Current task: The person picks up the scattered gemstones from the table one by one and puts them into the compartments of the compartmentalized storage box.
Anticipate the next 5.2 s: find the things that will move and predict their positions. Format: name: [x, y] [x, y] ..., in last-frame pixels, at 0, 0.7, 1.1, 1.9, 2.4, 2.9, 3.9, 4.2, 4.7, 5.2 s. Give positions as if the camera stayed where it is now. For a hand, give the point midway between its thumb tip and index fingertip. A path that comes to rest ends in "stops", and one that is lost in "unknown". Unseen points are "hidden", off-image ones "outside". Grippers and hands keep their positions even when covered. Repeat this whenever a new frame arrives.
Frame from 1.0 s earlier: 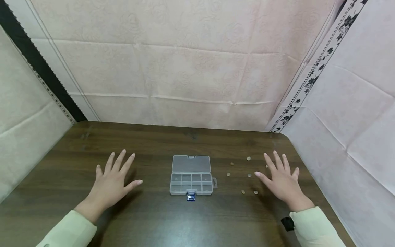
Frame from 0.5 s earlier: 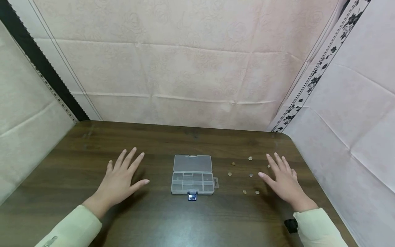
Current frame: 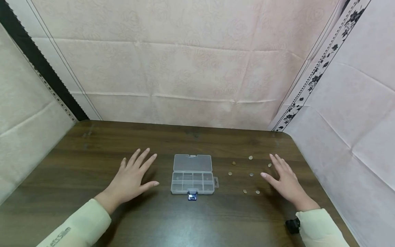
left hand: [156, 169] [170, 178] [174, 179] [176, 179] unknown
right hand: [265, 163] [268, 163] [271, 164] [272, 170] [271, 178] [271, 183] [271, 187] [270, 186] [270, 177] [266, 172]

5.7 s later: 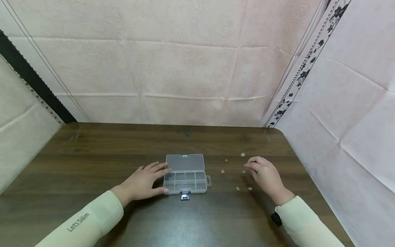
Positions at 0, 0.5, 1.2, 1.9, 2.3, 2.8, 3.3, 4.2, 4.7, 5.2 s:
right hand: [245, 168] [233, 166] [216, 168] [205, 173] [200, 175] [198, 177] [195, 174] [207, 170] [218, 169] [229, 170]

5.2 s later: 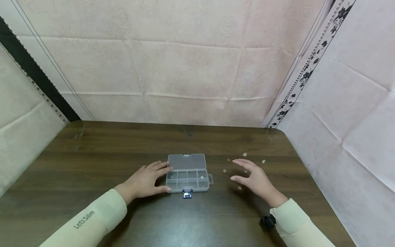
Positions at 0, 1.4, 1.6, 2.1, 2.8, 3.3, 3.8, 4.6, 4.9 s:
right hand: [230, 170] [245, 180] [245, 183] [247, 186] [247, 189] [247, 188] [246, 181] [237, 173] [229, 171]

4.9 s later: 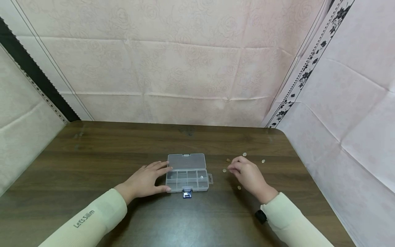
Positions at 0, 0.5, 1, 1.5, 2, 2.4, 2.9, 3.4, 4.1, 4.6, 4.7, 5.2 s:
right hand: [228, 171] [215, 169] [206, 170] [199, 170] [194, 172] [191, 175] [188, 175] [185, 176] [201, 178] [210, 179] [213, 179] [221, 179]

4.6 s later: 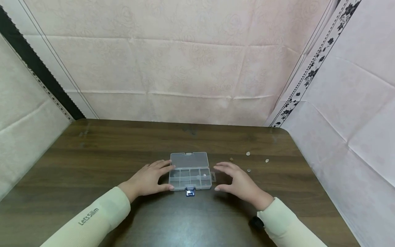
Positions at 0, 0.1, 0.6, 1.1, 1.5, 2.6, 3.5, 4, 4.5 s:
right hand: [213, 178] [215, 178] [224, 178] [232, 175] [236, 178] [238, 185] [238, 187] [238, 187] [237, 183]

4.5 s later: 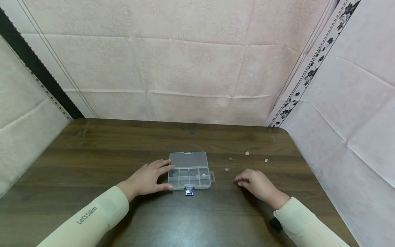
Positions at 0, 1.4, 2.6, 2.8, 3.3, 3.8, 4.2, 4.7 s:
right hand: [236, 183] [224, 167] [203, 165] [200, 165] [194, 166] [187, 169] [184, 171] [182, 173]

